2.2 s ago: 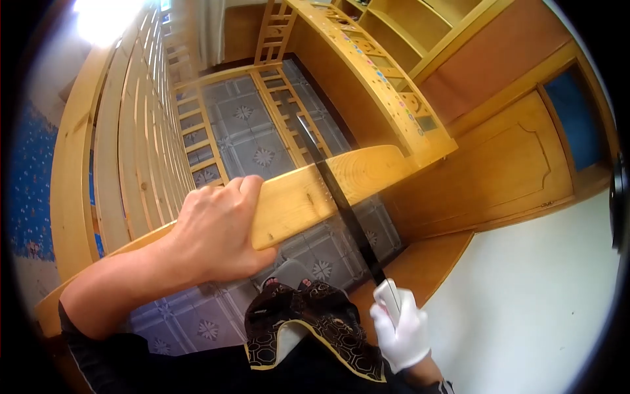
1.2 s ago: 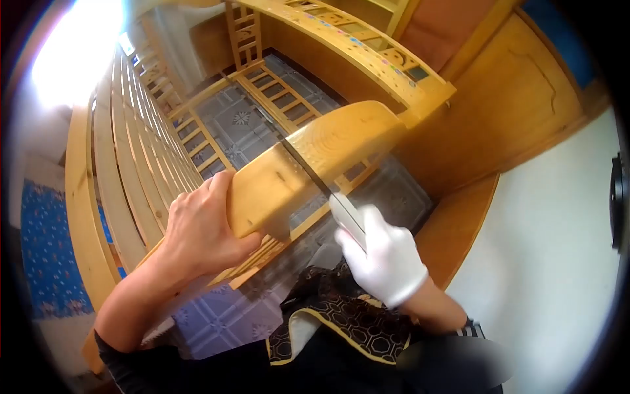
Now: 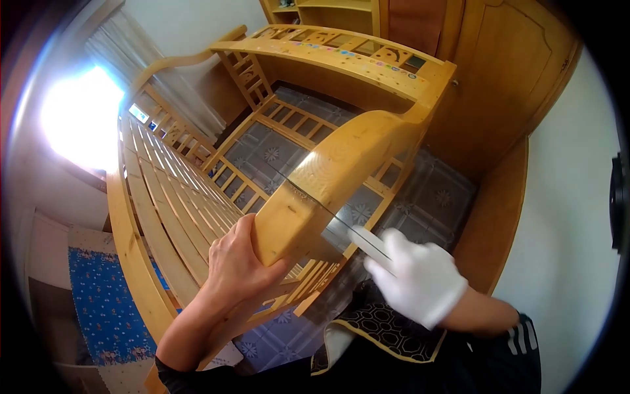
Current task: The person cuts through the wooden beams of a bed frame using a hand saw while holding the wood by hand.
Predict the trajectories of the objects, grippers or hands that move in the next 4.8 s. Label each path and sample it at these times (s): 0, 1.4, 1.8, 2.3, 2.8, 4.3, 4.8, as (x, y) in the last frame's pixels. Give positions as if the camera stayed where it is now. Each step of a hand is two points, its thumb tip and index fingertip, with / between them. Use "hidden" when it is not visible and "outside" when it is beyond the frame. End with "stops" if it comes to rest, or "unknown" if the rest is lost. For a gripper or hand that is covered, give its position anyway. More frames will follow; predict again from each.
hand saw with black blade and red handle: (333, 215) (327, 209) (324, 209) (327, 208) (321, 204) (332, 212) (293, 185)
right hand: (373, 265)/(392, 256) (359, 252)/(379, 242) (357, 254)/(378, 246) (361, 256)/(376, 243) (361, 248)/(373, 237) (367, 260)/(383, 248) (324, 227)/(344, 214)

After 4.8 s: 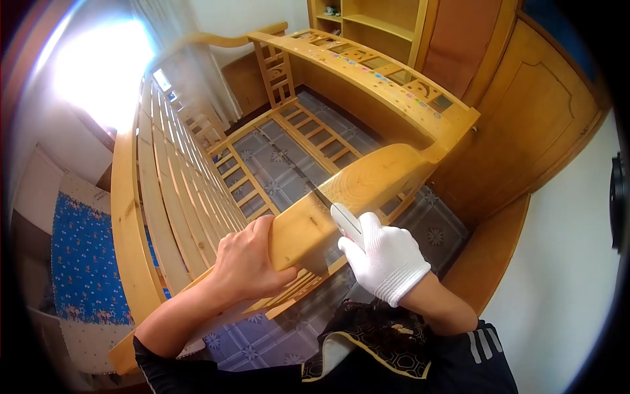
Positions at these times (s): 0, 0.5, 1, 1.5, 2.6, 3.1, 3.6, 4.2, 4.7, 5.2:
hand saw with black blade and red handle: (321, 197) (396, 87) (354, 85) (357, 86) (462, 210) (405, 315) (407, 339) (397, 323) (399, 330) (454, 247)
left hand: (291, 268)/(270, 222) (297, 268)/(274, 200) (251, 179)/(222, 160) (299, 191)/(285, 154) (262, 237)/(244, 228) (287, 235)/(257, 204) (288, 232)/(264, 200) (285, 242)/(267, 211) (285, 246)/(266, 216) (264, 240)/(249, 237)
right hand: (342, 244)/(362, 236) (428, 153)/(415, 155) (392, 121)/(377, 128) (394, 126)/(379, 129) (453, 237)/(444, 234) (387, 331)/(384, 327) (389, 352)/(388, 345) (379, 338)/(377, 334) (378, 347)/(378, 341) (432, 295)/(430, 286)

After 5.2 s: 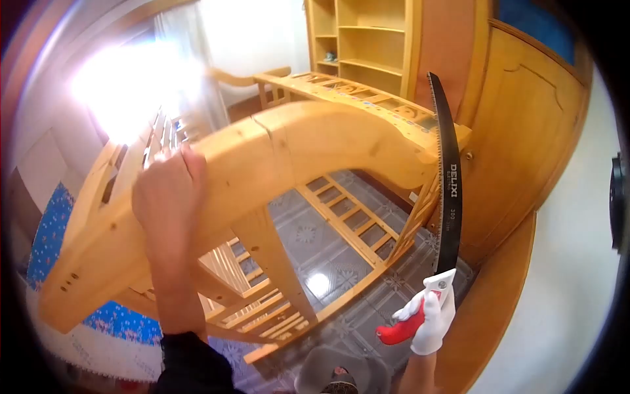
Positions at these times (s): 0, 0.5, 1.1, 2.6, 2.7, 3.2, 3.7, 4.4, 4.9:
hand saw with black blade and red handle: (451, 217) (316, 156) (287, 147) (268, 129) (290, 146) (333, 185) (322, 170) (324, 178) (347, 204)
left hand: (188, 158)/(179, 166) (222, 175)/(188, 140) (218, 183)/(209, 158) (221, 185)/(207, 160) (221, 186)/(206, 162) (220, 184)/(208, 166) (216, 180)/(207, 163) stops
right hand: (431, 292)/(428, 283) (359, 255)/(364, 229) (331, 224)/(344, 193) (279, 166)/(305, 162) (320, 203)/(338, 184) (396, 293)/(402, 254) (377, 266)/(385, 234) (377, 296)/(379, 246) (411, 323)/(411, 275)

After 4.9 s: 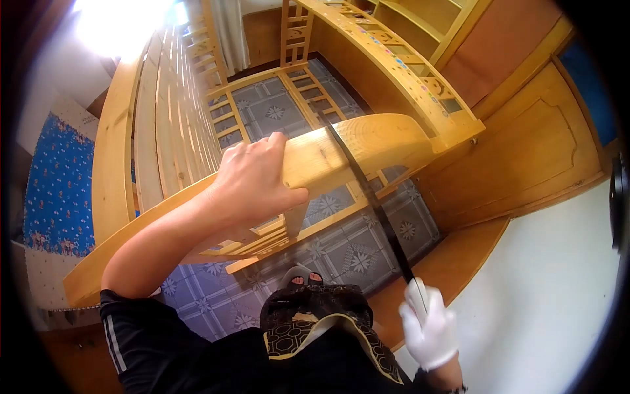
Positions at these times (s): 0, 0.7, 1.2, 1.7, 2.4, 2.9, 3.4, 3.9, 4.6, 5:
hand saw with black blade and red handle: (388, 231) (379, 209) (376, 203) (380, 208) (382, 216) (375, 206) (367, 187) (362, 180) (396, 235) (380, 207)
right hand: (403, 310)/(410, 288) (394, 277)/(405, 261) (392, 277)/(398, 253) (393, 279)/(400, 256) (396, 296)/(403, 273) (386, 273)/(397, 261) (382, 256)/(392, 236) (374, 239)/(385, 226) (413, 318)/(424, 298) (391, 283)/(400, 263)

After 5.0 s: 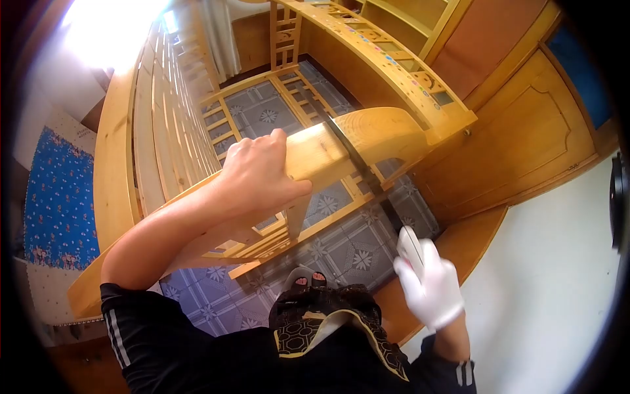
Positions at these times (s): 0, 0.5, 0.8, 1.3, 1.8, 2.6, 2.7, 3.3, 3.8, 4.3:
hand saw with black blade and red handle: (380, 195) (378, 199) (383, 195) (379, 206) (356, 187) (330, 157) (331, 156) (417, 146) (398, 167) (398, 179)
left hand: (299, 182)/(274, 156) (299, 182)/(275, 154) (300, 182)/(276, 151) (301, 183)/(277, 154) (301, 185)/(278, 149) (302, 185)/(280, 149) (302, 185)/(279, 149) (340, 169)/(327, 118) (327, 105)/(323, 102) (308, 111)/(299, 99)
right hand: (397, 269)/(404, 249) (392, 259)/(406, 253) (402, 262)/(413, 246) (397, 274)/(413, 265) (377, 260)/(380, 245) (342, 214)/(349, 211) (341, 214)/(350, 210) (379, 213)/(384, 208) (369, 232)/(372, 227) (380, 244)/(383, 241)

